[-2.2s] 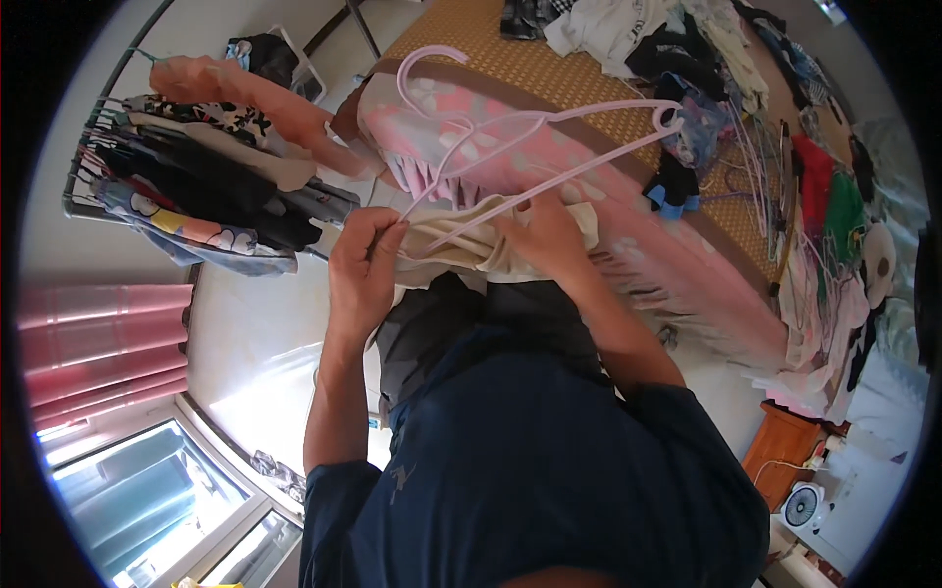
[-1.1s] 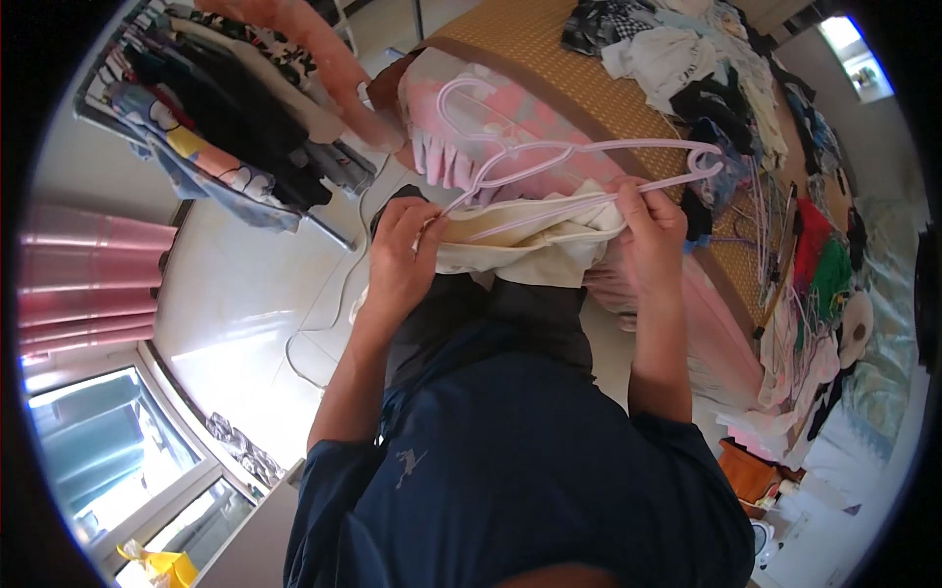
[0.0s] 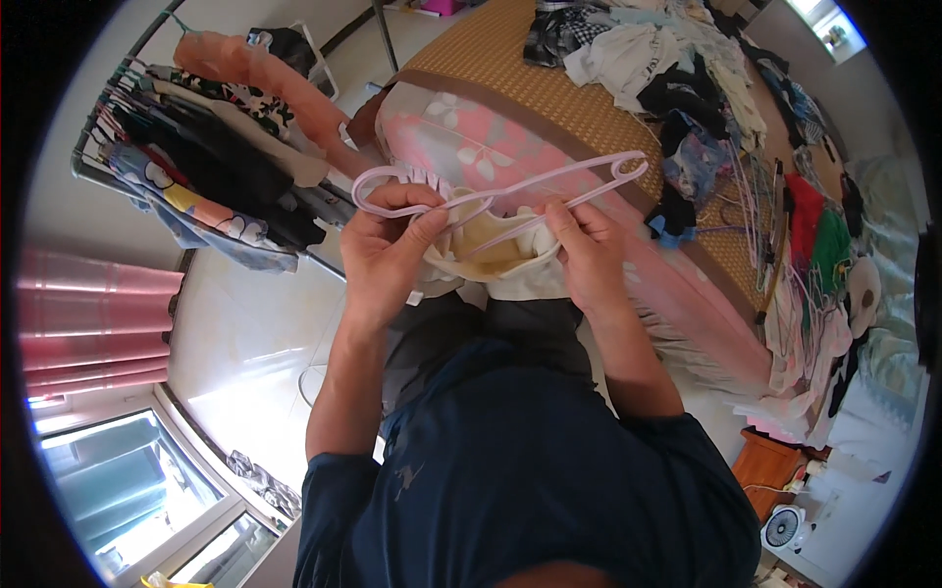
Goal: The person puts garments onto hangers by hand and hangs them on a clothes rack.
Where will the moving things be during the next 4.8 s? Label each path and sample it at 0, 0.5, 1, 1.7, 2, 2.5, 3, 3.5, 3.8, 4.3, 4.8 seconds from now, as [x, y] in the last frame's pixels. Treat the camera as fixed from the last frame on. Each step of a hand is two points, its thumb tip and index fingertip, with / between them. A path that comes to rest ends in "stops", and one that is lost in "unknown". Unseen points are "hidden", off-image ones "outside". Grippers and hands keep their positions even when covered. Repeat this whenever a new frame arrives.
cream V-neck cardigan: [497, 257] [500, 242] [487, 166] [475, 167] [437, 176] [426, 171] [398, 185] [371, 133] [390, 104] [390, 123] [437, 95]
pink plastic hanger: [493, 213] [443, 215] [406, 125] [386, 74] [389, 62] [391, 60] [381, 37] outside outside outside outside
left hand: [438, 215]/[430, 197] [385, 225]/[379, 214] [359, 156]/[344, 142] [309, 87]/[301, 74] [330, 77]/[324, 64] [342, 49]/[332, 43] [378, 16]/[371, 3] outside outside outside [226, 43]/[242, 12]
right hand: [552, 209]/[537, 208] [599, 201]/[590, 174] [577, 213]/[591, 185] [617, 60]/[611, 41] [582, 73]/[578, 29] [554, 37]/[546, 13] outside outside [605, 6]/outside outside outside

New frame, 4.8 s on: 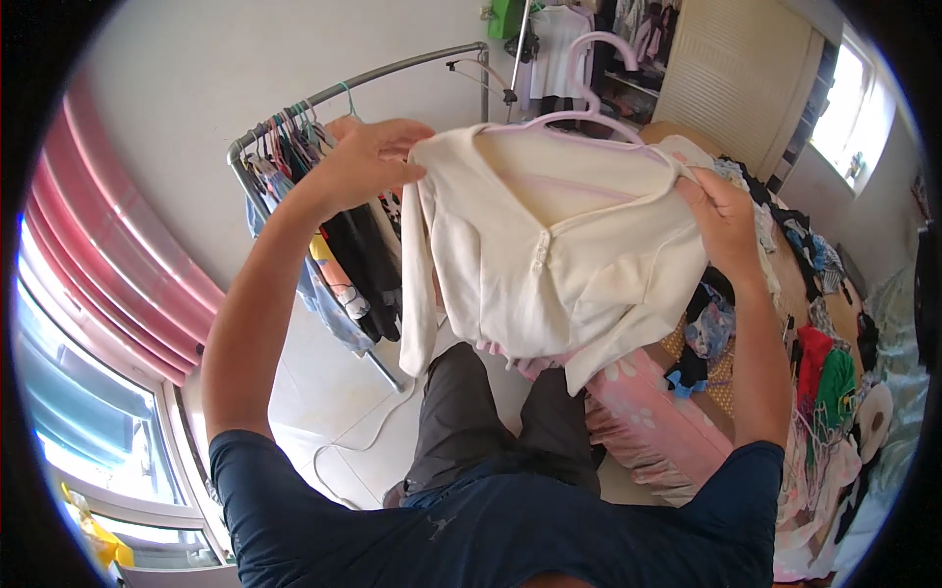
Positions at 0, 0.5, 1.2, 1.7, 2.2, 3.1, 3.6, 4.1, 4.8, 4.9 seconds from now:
cream V-neck cardigan: [545, 257] [558, 220] [561, 246] [562, 230] [540, 244] [487, 190] [510, 264] [573, 240] [575, 198] [566, 192]
pink plastic hanger: [577, 140] [633, 127] [614, 128] [598, 128] [513, 120] [539, 65] [577, 133] [602, 104] [592, 78] [584, 73]
left hand: [427, 166]/[434, 145] [402, 140]/[397, 144] [451, 113]/[451, 100] [457, 147]/[458, 126] [563, 147]/[552, 155] [470, 98]/[463, 83] [484, 137]/[500, 113] [426, 137]/[441, 110] [385, 265]/[391, 259] [385, 278]/[391, 273]
right hand: [679, 183]/[681, 186] [715, 190]/[707, 189] [703, 192]/[704, 209] [694, 181]/[694, 194] [608, 174]/[611, 187] [650, 159]/[672, 117] [697, 208]/[719, 224] [719, 188]/[732, 214] [682, 150]/[701, 176] [673, 144]/[692, 171]

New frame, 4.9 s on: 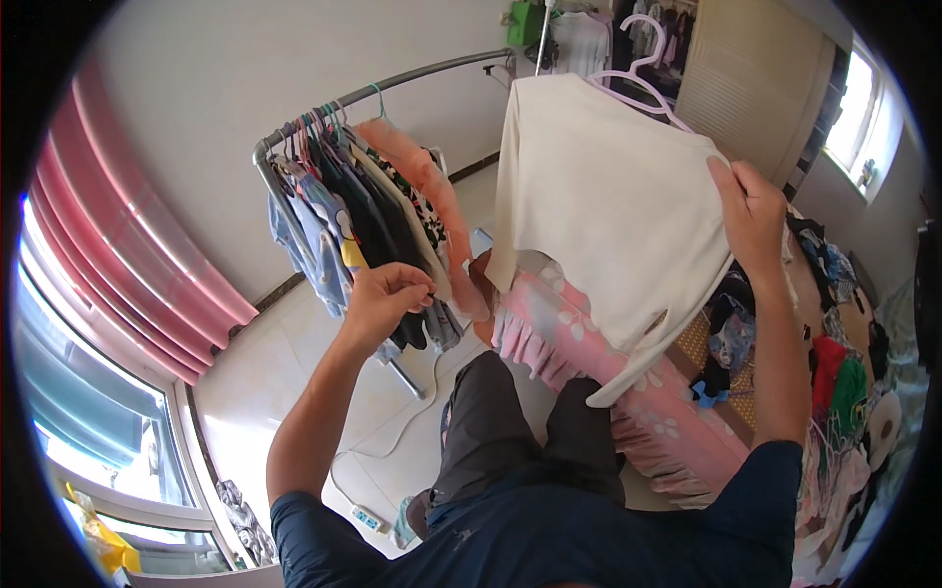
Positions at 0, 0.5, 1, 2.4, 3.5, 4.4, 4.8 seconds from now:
cream V-neck cardigan: [611, 206] [594, 221] [574, 271] [549, 278] [650, 327] [644, 336] [639, 336]
pink plastic hanger: [630, 88] [610, 94] [552, 140] [571, 166] [668, 261] [733, 309] [701, 342]
left hand: [424, 287]/[429, 282] [433, 290]/[440, 284] [583, 197]/[565, 186] [558, 202]/[564, 192] [601, 269]/[590, 257] [602, 274]/[604, 270] [600, 276]/[598, 271]
right hand: [714, 163]/[730, 189] [697, 167]/[715, 197] [616, 236]/[639, 261] [577, 138]/[588, 131] [695, 242]/[699, 251] [755, 267]/[742, 264] [728, 314]/[716, 310]

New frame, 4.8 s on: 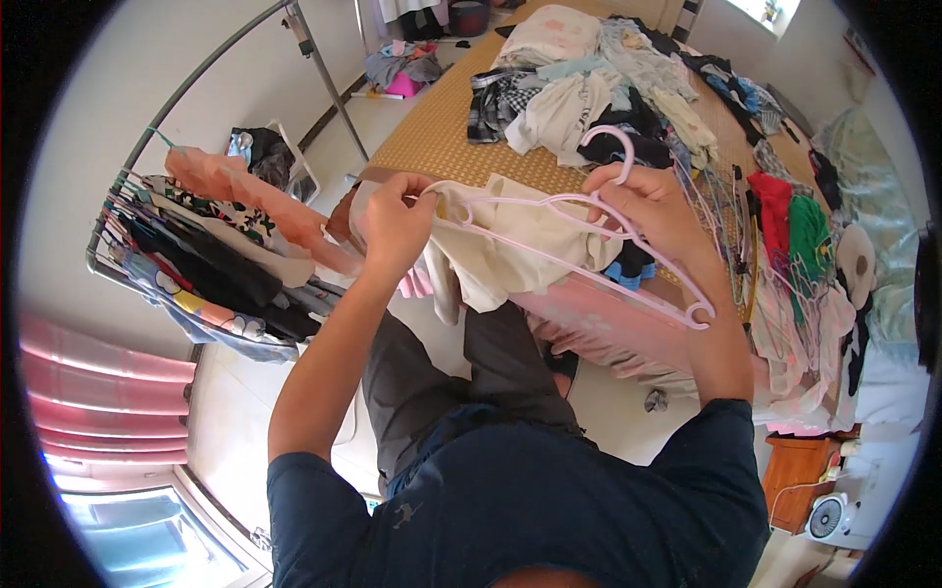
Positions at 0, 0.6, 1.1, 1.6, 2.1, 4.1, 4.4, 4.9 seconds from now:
cream V-neck cardigan: [508, 243] [493, 251] [489, 256] [500, 272] [513, 271] [394, 289] [376, 335] [374, 289]
pink plastic hanger: [581, 232] [554, 266] [531, 294] [468, 275] [485, 284] [321, 261] [321, 270] [341, 224]
left hand: [432, 194]/[430, 187] [436, 223]/[434, 218] [437, 243]/[434, 236] [445, 262]/[440, 248] [459, 288]/[456, 271] [326, 248]/[316, 231] [278, 292]/[268, 276] [285, 235]/[283, 210]
right hand: [607, 187]/[590, 186] [557, 237]/[547, 228] [530, 277]/[515, 269] [483, 272]/[475, 261] [498, 233]/[489, 214] [490, 245]/[491, 212] [502, 233]/[516, 213] [525, 214]/[533, 196]

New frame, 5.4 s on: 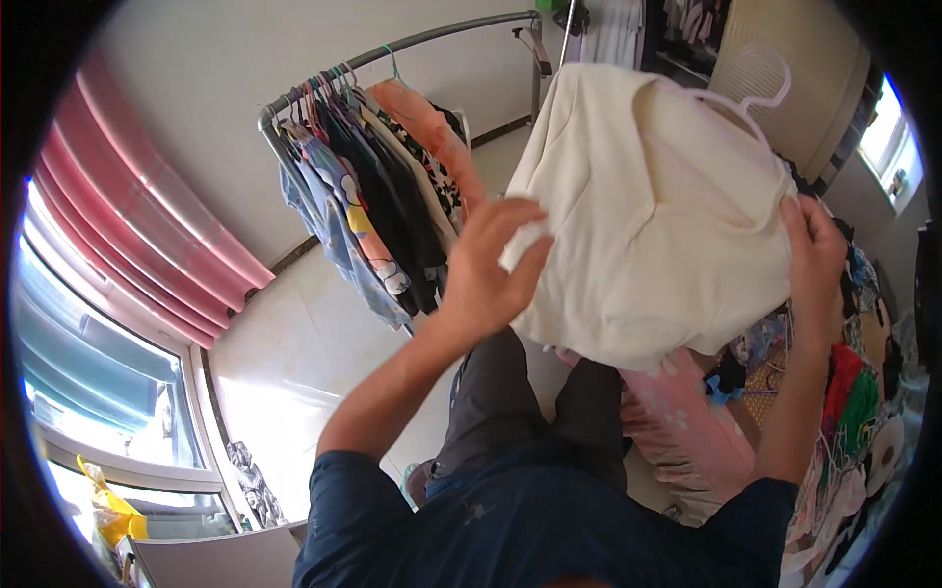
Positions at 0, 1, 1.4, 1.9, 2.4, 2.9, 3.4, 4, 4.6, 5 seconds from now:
cream V-neck cardigan: [648, 235] [508, 114] [503, 127] [484, 143] [492, 162] [480, 201] stops
pink plastic hanger: [729, 121] [497, 27] [462, 53] [402, 69] stops
left hand: [538, 246]/[536, 218] [514, 367]/[513, 357] [516, 366]/[515, 359] [512, 365]/[512, 356] [509, 363]/[508, 357] [512, 364]/[512, 357] [512, 358]/[513, 351] [511, 360]/[514, 349] [513, 369]/[515, 364] [529, 371]/[532, 365]
right hand: [787, 197]/[782, 195] [550, 44]/[562, 54] [513, 66]/[526, 73] [444, 78]/[458, 80] [494, 187]/[504, 179] [500, 317]/[503, 317] [535, 388]/[535, 385] [532, 424]/[533, 418] [748, 403]/[751, 401] [773, 410]/[770, 411]

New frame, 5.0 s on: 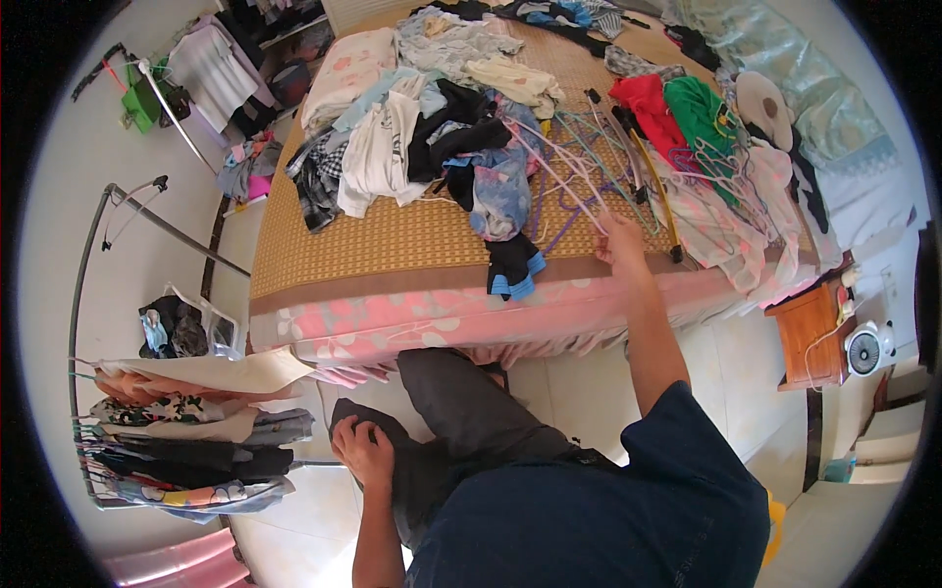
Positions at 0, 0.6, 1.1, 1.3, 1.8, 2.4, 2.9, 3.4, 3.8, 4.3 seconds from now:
pink plastic hanger: [564, 169] [575, 150] [572, 167] [600, 121] [541, 119] [357, 397] [388, 429] [384, 418] [380, 418] [360, 432]
white garment with black print: [378, 153] [378, 153] [378, 153] [378, 153] [378, 153] [378, 153] [378, 153] [379, 150] [374, 258] [380, 271]
left hand: [375, 431]/[370, 427] [376, 430]/[372, 425] [382, 429]/[375, 424] [386, 427]/[378, 421] [391, 423]/[381, 417] [319, 463]/[294, 461] [363, 442]/[369, 444] [360, 437]/[370, 440] [356, 437]/[368, 443] [341, 447]/[353, 452]
right hand: [603, 213]/[603, 214] [609, 207]/[604, 211] [626, 229]/[611, 224] [647, 207]/[632, 200] [606, 198]/[589, 194] [438, 375]/[424, 369] [417, 317]/[413, 302] [395, 181]/[400, 177] [424, 306]/[423, 298] [442, 266]/[427, 261]

